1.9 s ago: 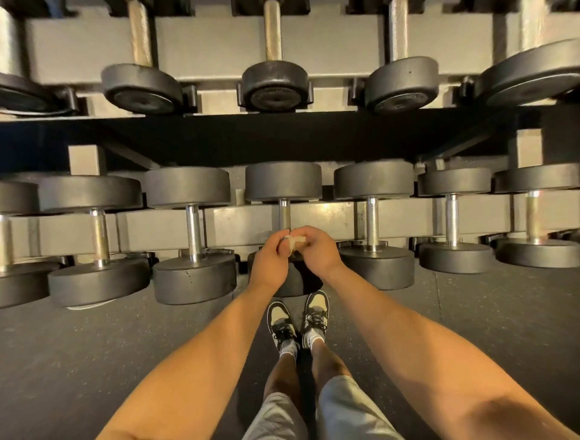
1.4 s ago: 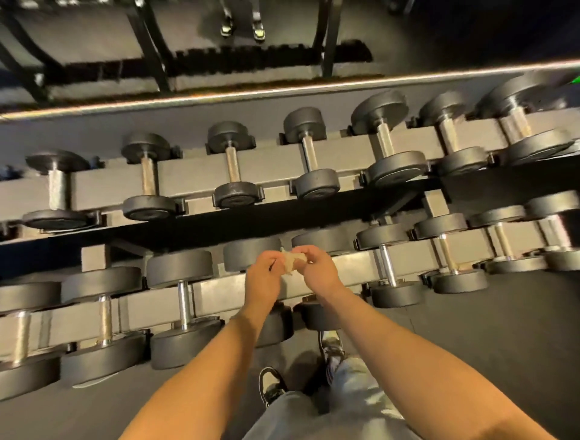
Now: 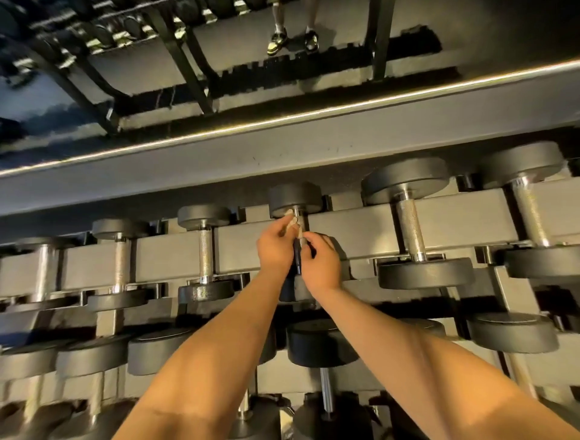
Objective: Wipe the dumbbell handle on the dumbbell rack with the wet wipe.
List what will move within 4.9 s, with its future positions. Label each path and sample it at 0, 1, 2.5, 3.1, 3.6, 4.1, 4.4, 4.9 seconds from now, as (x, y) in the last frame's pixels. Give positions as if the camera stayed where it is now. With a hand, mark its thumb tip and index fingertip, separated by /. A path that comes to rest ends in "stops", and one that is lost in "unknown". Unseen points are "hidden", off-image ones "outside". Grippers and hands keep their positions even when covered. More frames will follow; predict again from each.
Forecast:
small white wet wipe: (294, 221) (296, 231) (292, 260) (301, 217) (307, 220) (307, 232) (302, 225) (303, 227)
left hand: (294, 225)/(293, 216) (292, 234)/(296, 228) (294, 257)/(297, 251) (291, 243)/(295, 234) stops
right hand: (305, 241)/(303, 233) (307, 241)/(303, 234) (302, 248)/(299, 240) (300, 223)/(294, 215) (301, 228)/(295, 223) (305, 237)/(302, 233) (302, 223)/(298, 215) (300, 228)/(299, 226)

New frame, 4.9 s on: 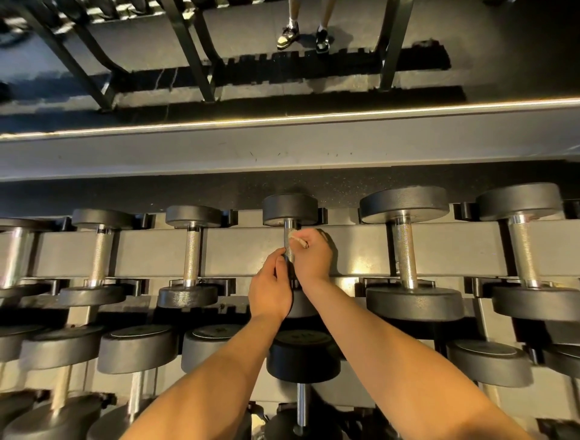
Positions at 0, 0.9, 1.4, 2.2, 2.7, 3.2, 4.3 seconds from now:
small white wet wipe: (296, 240) (299, 258) (296, 275) (289, 234) (288, 275) (290, 311) (285, 406)
left hand: (278, 257)/(286, 249) (276, 261)/(286, 250) (277, 276)/(295, 270) (281, 234)/(284, 224) (285, 273)/(295, 277) (282, 308)/(290, 304) (285, 406)/(288, 400)
right hand: (293, 241)/(292, 238) (296, 265)/(298, 249) (291, 275)/(297, 270) (301, 253)/(295, 247) (298, 263)/(293, 255) (297, 306)/(291, 304) (301, 418)/(292, 412)

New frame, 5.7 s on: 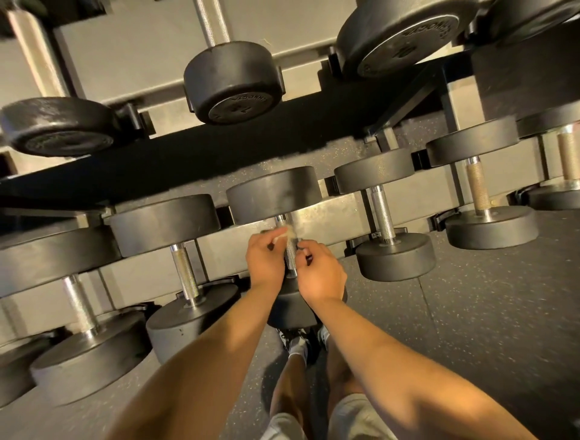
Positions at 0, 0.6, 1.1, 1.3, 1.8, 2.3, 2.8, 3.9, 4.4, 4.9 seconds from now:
small white wet wipe: (287, 234) (292, 252) (294, 248) (303, 254) (293, 238) (288, 240) (286, 243) (292, 249) (293, 230) (287, 224)
left hand: (282, 238)/(287, 229) (288, 249)/(295, 242) (290, 257)/(293, 249) (289, 253)/(295, 244) (277, 253)/(282, 240) (277, 253)/(281, 241) (275, 254)/(280, 242) (286, 255)/(285, 241) (286, 233)/(288, 224) (286, 227)/(283, 220)
right hand: (305, 250)/(300, 244) (302, 251)/(297, 245) (298, 256)/(299, 247) (304, 256)/(300, 247) (293, 239)/(287, 238) (298, 241)/(290, 235) (292, 238)/(283, 236) (302, 248)/(292, 237) (302, 245)/(297, 235) (302, 244)/(297, 236)

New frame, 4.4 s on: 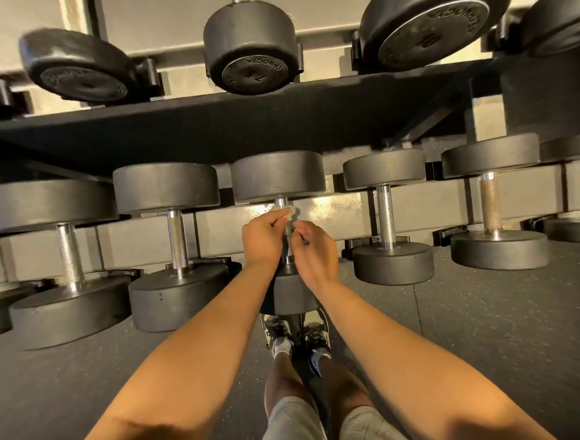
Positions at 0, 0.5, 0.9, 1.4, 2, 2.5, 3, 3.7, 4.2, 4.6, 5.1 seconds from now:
small white wet wipe: (291, 216) (286, 209) (292, 249) (292, 235) (284, 239) (284, 239) (292, 248) (334, 153) outside outside outside
left hand: (284, 218)/(287, 210) (285, 212)/(283, 206) (287, 249)/(292, 245) (279, 236)/(289, 229) (266, 235)/(280, 229) (266, 238)/(273, 227) (277, 244)/(286, 240) (309, 142)/(322, 135) outside outside outside
right hand: (298, 232)/(295, 222) (298, 232)/(294, 223) (306, 248)/(298, 241) (290, 240)/(288, 230) (288, 239)/(286, 235) (291, 238)/(282, 231) (301, 251)/(293, 244) (342, 160)/(339, 143) outside outside outside

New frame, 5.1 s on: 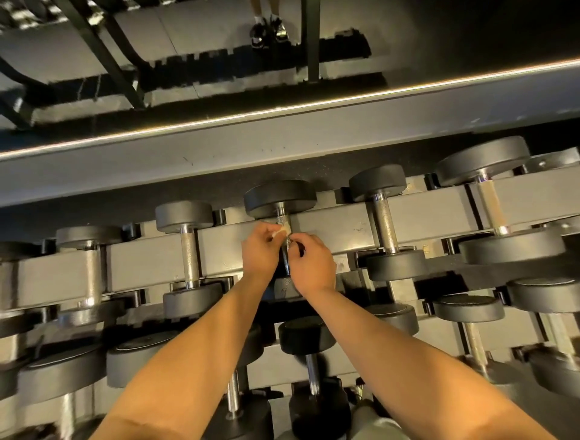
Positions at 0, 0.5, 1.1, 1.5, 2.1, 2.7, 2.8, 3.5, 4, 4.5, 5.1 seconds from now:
small white wet wipe: (282, 230) (286, 234) (286, 238) (289, 245) (298, 242) (288, 237) (287, 235) (285, 224) (283, 222) (280, 216) (285, 229)
left hand: (282, 231)/(282, 230) (281, 234)/(286, 232) (277, 239)/(286, 236) (284, 249)/(288, 248) (285, 247)/(294, 240) (279, 238)/(287, 235) (278, 239)/(283, 234) (280, 240)/(282, 234) (278, 242)/(279, 233) stops
right hand: (295, 243)/(290, 235) (293, 243)/(289, 237) (298, 242)/(290, 237) (300, 244)/(291, 239) (299, 243)/(295, 240) (292, 236)/(285, 235) (295, 230)/(287, 229) (293, 224)/(285, 223) (293, 223)/(283, 215) (284, 224)/(280, 218) (291, 229)/(284, 226)

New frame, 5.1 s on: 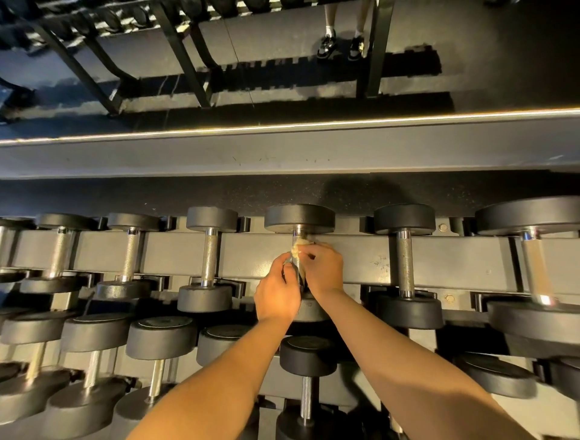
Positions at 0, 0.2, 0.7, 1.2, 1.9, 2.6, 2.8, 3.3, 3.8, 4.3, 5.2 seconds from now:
small white wet wipe: (298, 249) (299, 268) (299, 282) (299, 241) (288, 258) (295, 237) (298, 242) (293, 245) (303, 288) (310, 287) (306, 258)
left hand: (286, 262)/(288, 252) (283, 268)/(290, 258) (277, 278)/(285, 269) (280, 263)/(288, 254) (279, 250)/(285, 242) (295, 243)/(297, 233) (299, 246)/(300, 238) (295, 257)/(302, 252) (300, 283)/(310, 281) (295, 295)/(299, 277) (287, 268)/(292, 254)
right hand: (303, 251)/(298, 247) (303, 272)/(300, 266) (302, 286)/(300, 284) (302, 248)/(297, 241) (309, 263)/(301, 256) (308, 264)/(301, 255) (309, 264)/(304, 254) (313, 264)/(306, 255) (313, 284)/(310, 276) (321, 284)/(316, 282) (314, 254)/(311, 250)

